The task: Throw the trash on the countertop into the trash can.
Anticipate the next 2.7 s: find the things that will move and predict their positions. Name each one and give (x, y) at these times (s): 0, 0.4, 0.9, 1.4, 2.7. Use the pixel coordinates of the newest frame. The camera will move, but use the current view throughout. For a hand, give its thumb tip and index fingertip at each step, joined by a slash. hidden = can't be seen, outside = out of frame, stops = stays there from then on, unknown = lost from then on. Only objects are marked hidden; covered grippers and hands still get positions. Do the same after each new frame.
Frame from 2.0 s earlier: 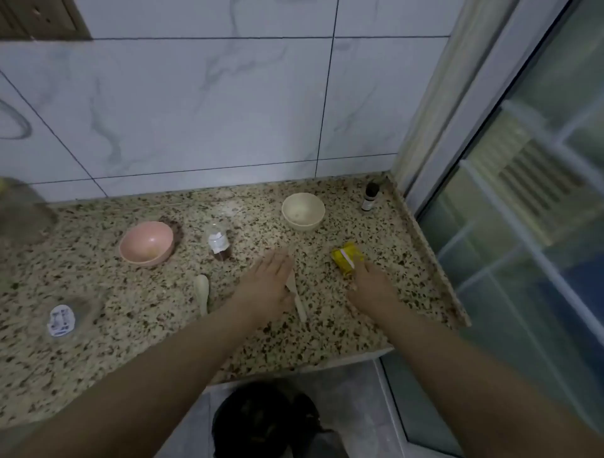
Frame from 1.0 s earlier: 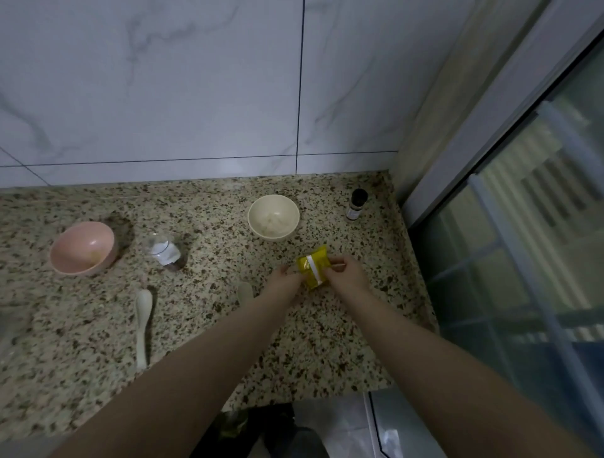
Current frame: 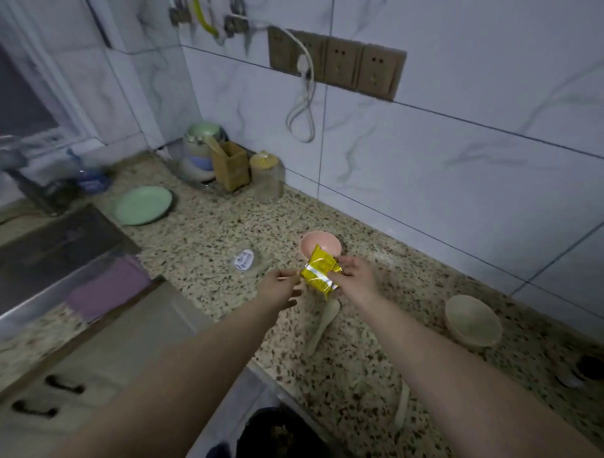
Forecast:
yellow snack wrapper: (320, 271) (274, 270) (276, 277) (284, 286) outside
clear plastic wrapper with round label: (245, 260) (245, 260) (245, 260) (249, 264) (251, 406)
left hand: (299, 278)/(298, 275) (232, 267)/(224, 270) (258, 267)/(248, 233) (256, 269)/(249, 253) (242, 402)/(232, 389)
right hand: (327, 275)/(335, 263) (281, 280)/(286, 274) (282, 286)/(285, 286) (291, 296)/(293, 295) outside

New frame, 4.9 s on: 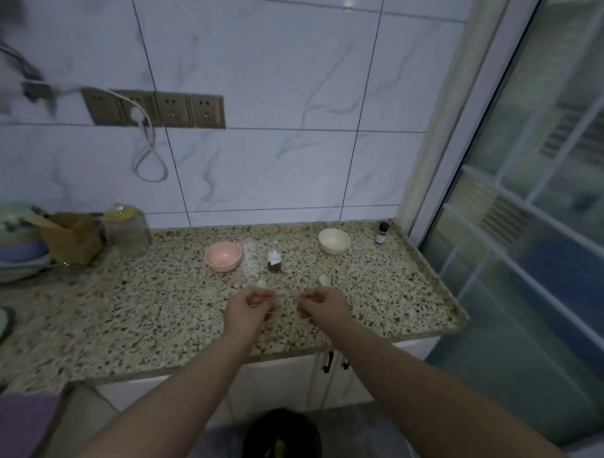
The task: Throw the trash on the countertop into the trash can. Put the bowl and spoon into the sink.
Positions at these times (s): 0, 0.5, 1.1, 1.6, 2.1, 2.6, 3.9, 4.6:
cream bowl: (333, 241) (333, 241) (333, 241) (333, 241) (333, 241) (333, 243) (249, 220) (247, 222)
left hand: (271, 303)/(274, 298) (278, 265)/(275, 270) (287, 250)/(289, 246) (320, 240)/(323, 236) (324, 242)/(316, 238) (325, 246)/(314, 242) (216, 251)/(214, 266) (212, 249)/(213, 257)
right hand: (299, 303)/(298, 304) (317, 269)/(314, 265) (338, 256)/(336, 251) (357, 250)/(354, 245) (348, 242)/(355, 242) (346, 248)/(347, 244) (259, 226)/(263, 224) (254, 226)/(263, 227)

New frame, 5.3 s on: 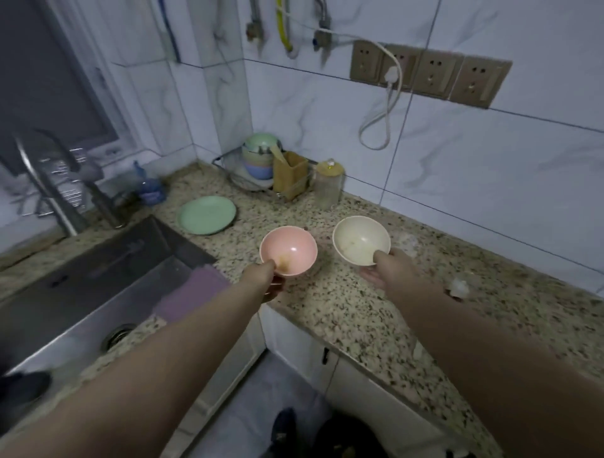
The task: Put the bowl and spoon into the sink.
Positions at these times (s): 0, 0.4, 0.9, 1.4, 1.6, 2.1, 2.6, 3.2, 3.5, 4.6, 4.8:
cream bowl: (361, 241) (248, 239) (150, 264) (156, 263) (161, 265) (175, 273) stops
pink bowl: (289, 250) (161, 269) (66, 297) (82, 291) (100, 289) (132, 289) (132, 285) (126, 285) stops
green plate: (207, 214) (207, 214) (207, 214) (207, 214) (207, 214) (207, 214) (207, 214) (207, 214) (207, 214) (189, 214) (156, 229)
left hand: (271, 267)/(279, 277) (140, 295)/(158, 302) (44, 317)/(60, 323) (73, 307)/(83, 310) (98, 300)/(103, 307) (132, 302)/(137, 302) (138, 296)/(143, 298) (138, 250)/(138, 250) (144, 219)/(152, 221) (173, 229)/(173, 229) (137, 250)/(138, 252)
right hand: (373, 261)/(378, 250) (261, 257)/(265, 241) (161, 273)/(163, 270) (161, 270)/(171, 265) (167, 269)/(174, 265) (183, 275)/(188, 273) (183, 275)/(188, 275) (161, 233)/(158, 228) (194, 204)/(191, 200) (216, 206)/(218, 208) (178, 212)/(175, 213)

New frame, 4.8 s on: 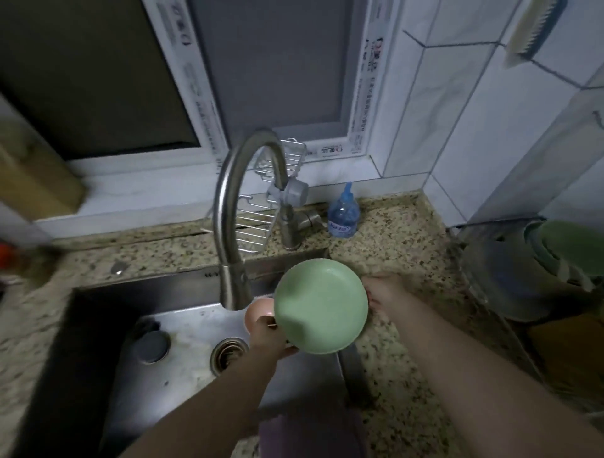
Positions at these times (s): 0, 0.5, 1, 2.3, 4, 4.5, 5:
green plate: (321, 306) (187, 345) (179, 368) (192, 390) stops
left hand: (286, 319)/(287, 318) (154, 374)/(157, 364) (147, 369)/(157, 366) (243, 329)/(228, 347) outside outside outside
right hand: (359, 288)/(354, 288) (226, 321)/(229, 319) (215, 368)/(221, 369) (267, 360)/(269, 356) unknown

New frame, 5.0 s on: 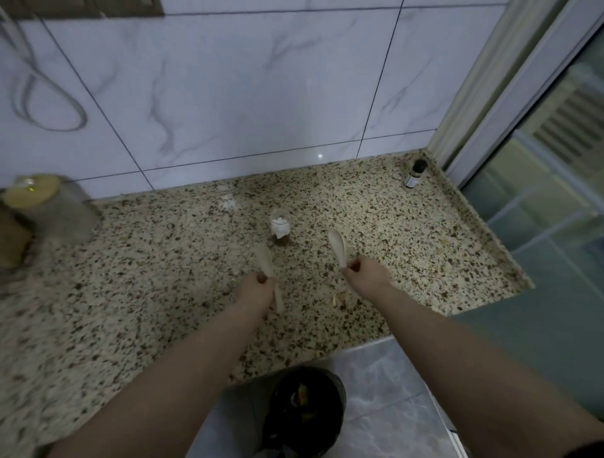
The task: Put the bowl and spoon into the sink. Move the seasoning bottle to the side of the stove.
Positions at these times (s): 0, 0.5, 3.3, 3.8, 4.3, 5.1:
cream plastic spoon: (270, 277) (115, 329) hidden hidden outside hidden
cream plastic spoon: (340, 253) (221, 268) outside outside outside hidden
left hand: (272, 275)/(270, 282) (119, 342)/(135, 344) outside outside outside (323, 361)/(342, 367)
right hand: (342, 267)/(348, 270) (214, 298)/(215, 301) outside outside outside (444, 360)/(432, 348)

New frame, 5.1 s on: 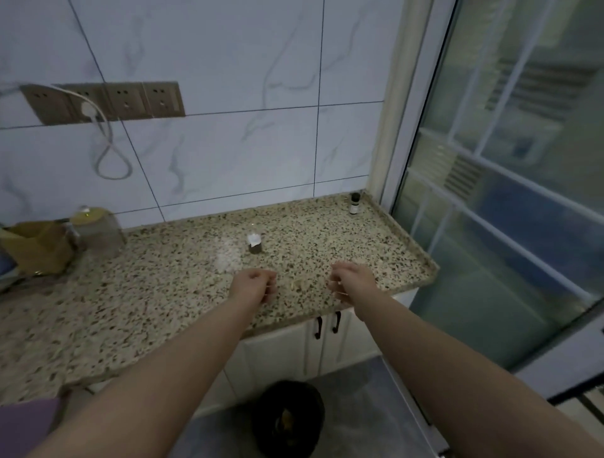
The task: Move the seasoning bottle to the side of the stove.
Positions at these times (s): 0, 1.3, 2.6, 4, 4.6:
black-capped seasoning bottle: (355, 203) (355, 203) (299, 217) (188, 235) outside
clear seasoning jar with white label: (254, 242) (254, 242) (254, 242) (142, 281) hidden
left hand: (263, 278)/(274, 280) (259, 245)/(260, 247) (283, 243)/(284, 243) (165, 273)/(147, 278) unknown
right hand: (335, 274)/(330, 270) (308, 224)/(309, 224) (294, 221)/(298, 220) (184, 247)/(189, 241) outside

